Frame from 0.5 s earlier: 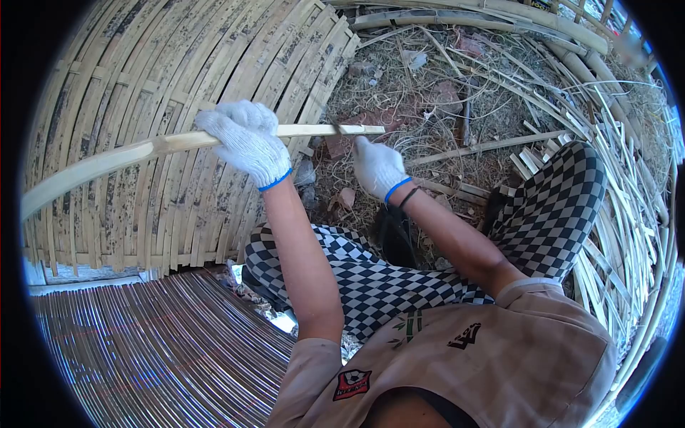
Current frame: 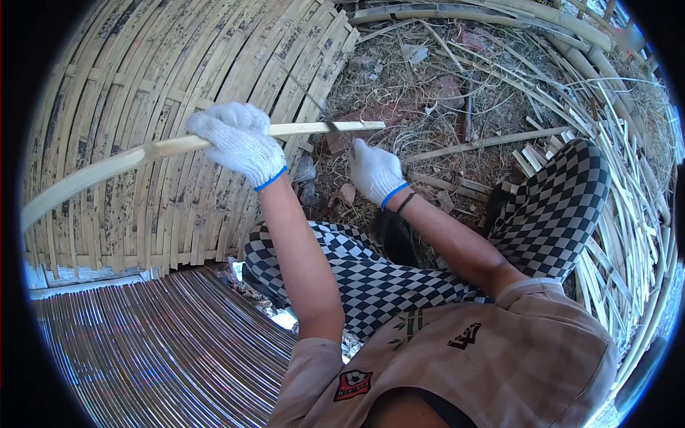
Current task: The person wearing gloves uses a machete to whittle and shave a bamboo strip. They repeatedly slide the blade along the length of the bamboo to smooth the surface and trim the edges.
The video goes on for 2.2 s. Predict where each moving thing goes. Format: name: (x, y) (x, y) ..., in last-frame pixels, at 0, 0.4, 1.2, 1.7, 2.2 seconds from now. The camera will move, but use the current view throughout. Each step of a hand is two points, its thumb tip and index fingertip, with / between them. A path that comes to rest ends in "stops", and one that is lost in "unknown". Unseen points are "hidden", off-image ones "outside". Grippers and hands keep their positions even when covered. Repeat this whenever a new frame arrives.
long pale bamboo strip: (188, 142) (189, 137) (198, 122) (196, 129) (197, 133)
machete: (324, 113) (368, 126) (332, 104) (361, 123) (380, 127)
left hand: (194, 111)/(221, 126) (189, 105)/(226, 125) (200, 96)/(242, 122) (195, 102)/(237, 129) (188, 106)/(228, 130)
right hand: (355, 156)/(359, 152) (379, 154)/(384, 152) (360, 143)/(365, 140) (380, 153)/(383, 151) (387, 154)/(392, 154)

